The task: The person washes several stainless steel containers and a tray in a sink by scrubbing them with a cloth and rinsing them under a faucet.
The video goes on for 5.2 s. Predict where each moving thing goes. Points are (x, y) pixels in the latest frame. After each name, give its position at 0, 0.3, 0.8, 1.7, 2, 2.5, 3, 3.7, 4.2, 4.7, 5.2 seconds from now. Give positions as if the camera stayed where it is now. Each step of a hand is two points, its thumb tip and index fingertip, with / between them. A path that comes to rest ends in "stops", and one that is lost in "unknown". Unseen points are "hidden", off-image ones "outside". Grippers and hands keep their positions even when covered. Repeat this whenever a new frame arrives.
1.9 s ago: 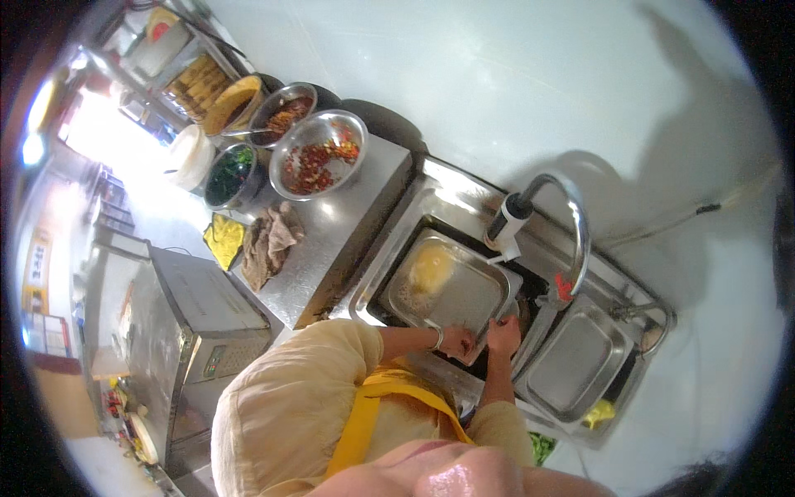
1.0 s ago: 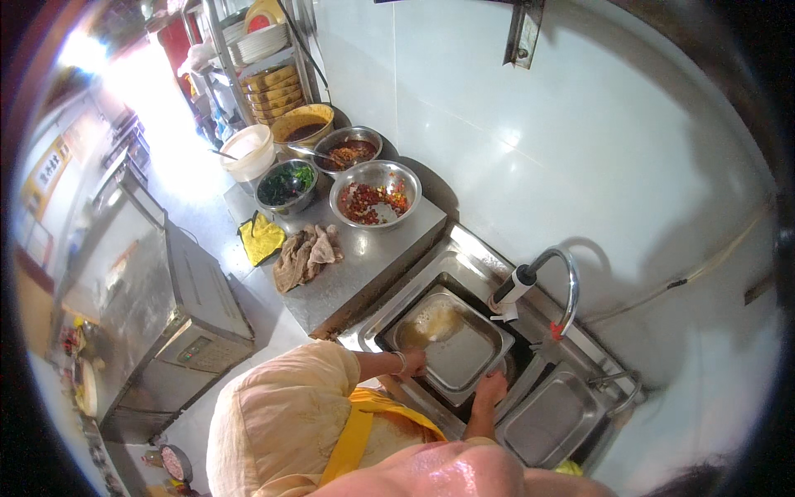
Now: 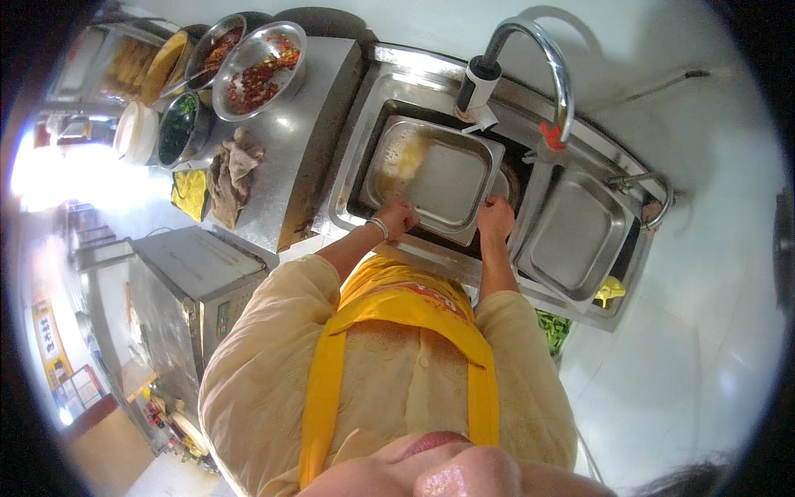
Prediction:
rectangular stainless steel pan: (434, 178) (433, 177) (433, 178) (431, 178) (431, 173) (433, 184) (445, 195) (482, 200) (497, 210) (492, 210) (491, 201)
brownish dishcloth: (400, 204) (400, 205) (400, 204) (401, 211) (448, 204) (392, 183) (445, 147) (491, 250) (437, 191) (470, 158) (531, 215)
left hand: (403, 227)/(405, 226) (402, 226)/(405, 226) (402, 230)/(404, 228) (400, 217)/(404, 213) (443, 213)/(445, 202) (397, 189)/(397, 185) (452, 151)/(446, 138) (466, 258)/(475, 251) (431, 188)/(441, 183) (458, 158)/(459, 143) (518, 237)/(532, 224)
right hand: (484, 205)/(490, 205) (483, 204)/(489, 205) (479, 211)/(485, 212) (472, 203)/(482, 206) (466, 200)/(478, 200) (459, 208)/(477, 196) (481, 229)/(502, 207) (515, 252)/(540, 233) (532, 250)/(546, 232) (522, 248)/(544, 223) (522, 251)/(545, 224)

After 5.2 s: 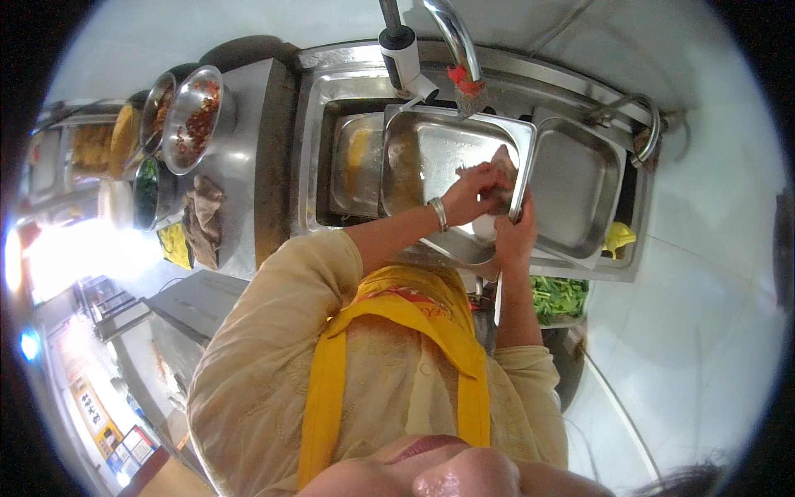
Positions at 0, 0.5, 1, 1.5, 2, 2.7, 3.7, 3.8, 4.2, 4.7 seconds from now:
rectangular stainless steel pan: (453, 174) (441, 186) (388, 175) (389, 157) (435, 163) (420, 161) (435, 171) (436, 170) (438, 178) (454, 185)
brownish dishcloth: (502, 178) (398, 193) (309, 168) (290, 157) (413, 183) (484, 159) (504, 150) (506, 154) (470, 99) (405, 129)
left hand: (494, 205)/(506, 187) (376, 196)/(383, 185) (294, 161)/(294, 152) (275, 152)/(275, 145) (412, 178)/(410, 170) (482, 200)/(491, 184) (497, 176)/(500, 156) (504, 180)/(512, 167) (459, 107)/(455, 104) (410, 151)/(403, 137)
right hand: (502, 219)/(520, 183) (499, 219)/(509, 174) (458, 192)/(439, 154) (448, 166)/(418, 155) (508, 172)/(504, 159) (494, 189)/(483, 181) (501, 213)/(504, 199) (500, 216)/(503, 200) (489, 224)/(493, 207) (497, 229)/(501, 213)

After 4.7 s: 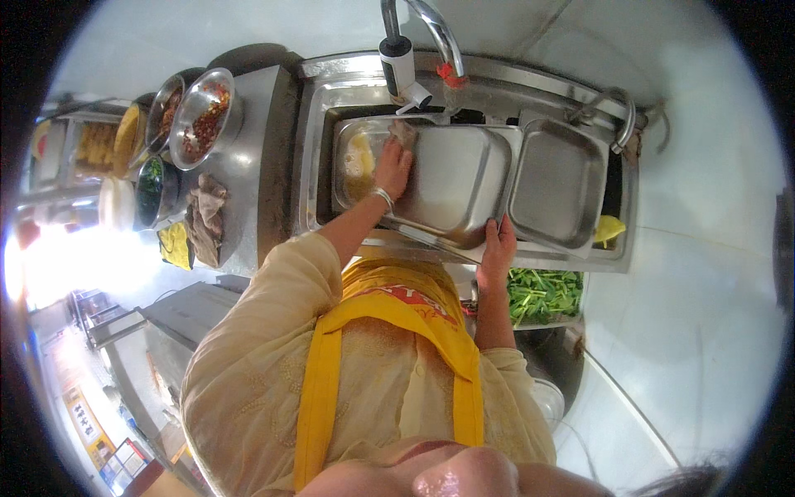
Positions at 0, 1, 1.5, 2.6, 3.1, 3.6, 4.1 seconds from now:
rectangular stainless steel pan: (450, 183) (551, 194) (547, 180) (554, 184) stops
brownish dishcloth: (402, 133) (385, 167) (360, 176) (365, 178) (356, 186) stops
left hand: (407, 153)/(400, 141) (377, 165)/(381, 158) (354, 176)/(357, 170) (361, 179)/(362, 170) (353, 187)/(354, 178) stops
right hand: (491, 222)/(494, 207) (590, 274)/(595, 255) (548, 244)/(553, 243) (516, 219)/(522, 197) (448, 178)/(457, 165) (447, 179)/(458, 176) (441, 179)/(455, 180)

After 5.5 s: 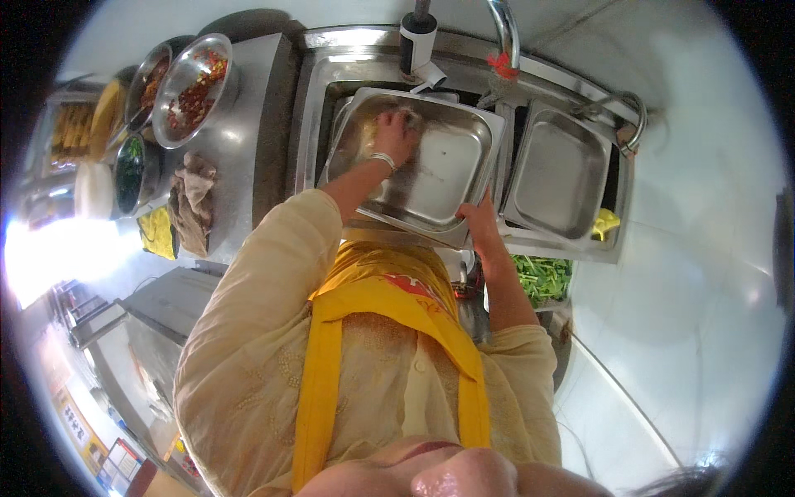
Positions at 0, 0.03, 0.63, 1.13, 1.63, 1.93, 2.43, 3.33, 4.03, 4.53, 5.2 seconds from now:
rectangular stainless steel pan: (416, 162) (417, 162) (435, 157) (444, 168) (434, 181) (423, 187) (413, 171) (411, 157) (392, 149) (402, 132) (402, 132)
brownish dishcloth: (407, 122) (424, 123) (447, 223) (377, 161) (389, 112) (441, 119) (502, 165) (437, 217) (424, 150) (529, 215) (585, 247)
left hand: (417, 134)/(411, 111) (426, 138)/(422, 114) (439, 222)/(448, 207) (369, 172)/(377, 156) (389, 120)/(386, 102) (449, 135)/(446, 114) (488, 189)/(500, 179) (419, 240)/(421, 232) (411, 123)/(422, 127) (554, 197)/(553, 195) (598, 225)/(603, 215)
right hand: (460, 210)/(476, 177) (461, 211)/(478, 177) (467, 221)/(491, 190) (471, 232)/(495, 202) (457, 246)/(488, 216) (447, 246)/(475, 215) (447, 233)/(469, 199) (454, 193)/(477, 165) (439, 188)/(448, 176) (545, 205)/(535, 184) (600, 257)/(597, 242)

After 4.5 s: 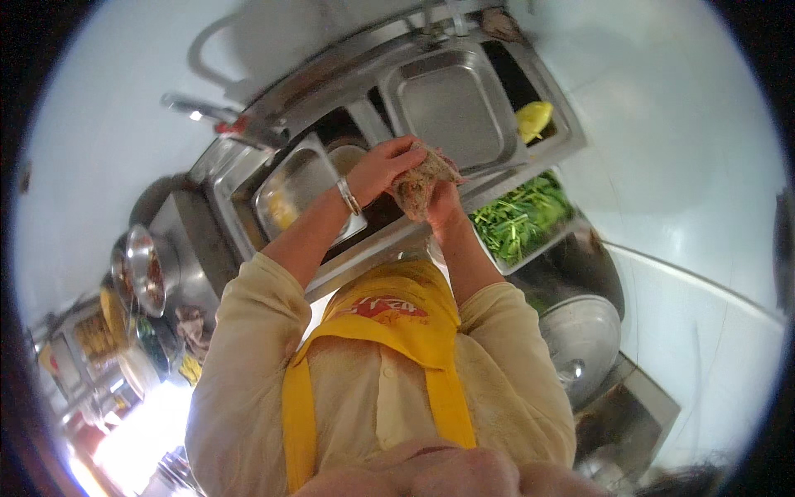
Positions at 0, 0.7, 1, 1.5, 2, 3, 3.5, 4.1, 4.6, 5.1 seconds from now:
rectangular stainless steel pan: (304, 193) (304, 193) (304, 193) (304, 193) (304, 193) (315, 204) stops
brownish dishcloth: (425, 181) (538, 156) (529, 153) (466, 149) (316, 199) (292, 211) (273, 186) (347, 162) (368, 194) (368, 212)
left hand: (419, 151)/(427, 147) (532, 126)/(530, 113) (527, 124)/(532, 105) (461, 125)/(470, 114) (306, 204)/(299, 183) (299, 221)/(290, 214) (278, 179)/(268, 188) (352, 164)/(345, 152) (373, 195)/(366, 184) (367, 217)/(370, 213)
right hand: (442, 157)/(417, 148) (560, 153)/(547, 141) (547, 150)/(535, 137) (488, 131)/(473, 127) (312, 182)/(305, 183) (358, 194)/(355, 170) (360, 192)/(363, 180) (368, 178)/(374, 178) (381, 175)/(383, 179) (366, 188)/(371, 182)

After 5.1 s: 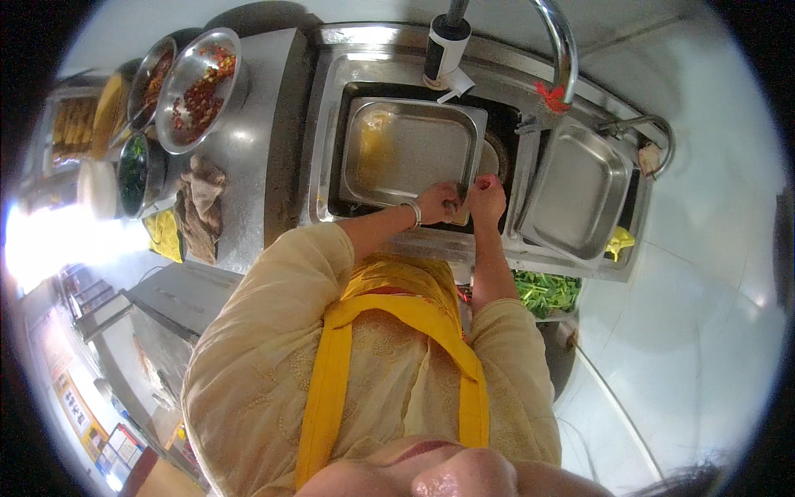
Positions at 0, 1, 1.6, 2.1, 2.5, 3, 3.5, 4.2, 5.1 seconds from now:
rectangular stainless steel pan: (412, 157) (412, 156) (445, 173) (458, 177) (458, 176) (426, 153) (434, 191) (442, 187) (429, 169)
brownish dishcloth: (456, 203) (383, 191) (392, 181) (460, 168) (404, 176) (351, 157) (330, 164) (375, 135) (468, 168)
left hand: (452, 207)/(455, 204) (383, 197)/(383, 180) (389, 200)/(398, 188) (461, 173)/(457, 152) (405, 174)/(397, 160) (342, 148)/(338, 144) (317, 141)/(321, 140) (384, 146)/(376, 140) (485, 211)/(503, 195)
right hand: (474, 184)/(480, 182) (458, 172)/(471, 171) (501, 199)/(509, 198) (508, 217)/(516, 210) (501, 216)/(507, 212) (467, 208)/(471, 213) (503, 186)/(505, 195) (517, 211)/(518, 200) (509, 181)/(495, 171)

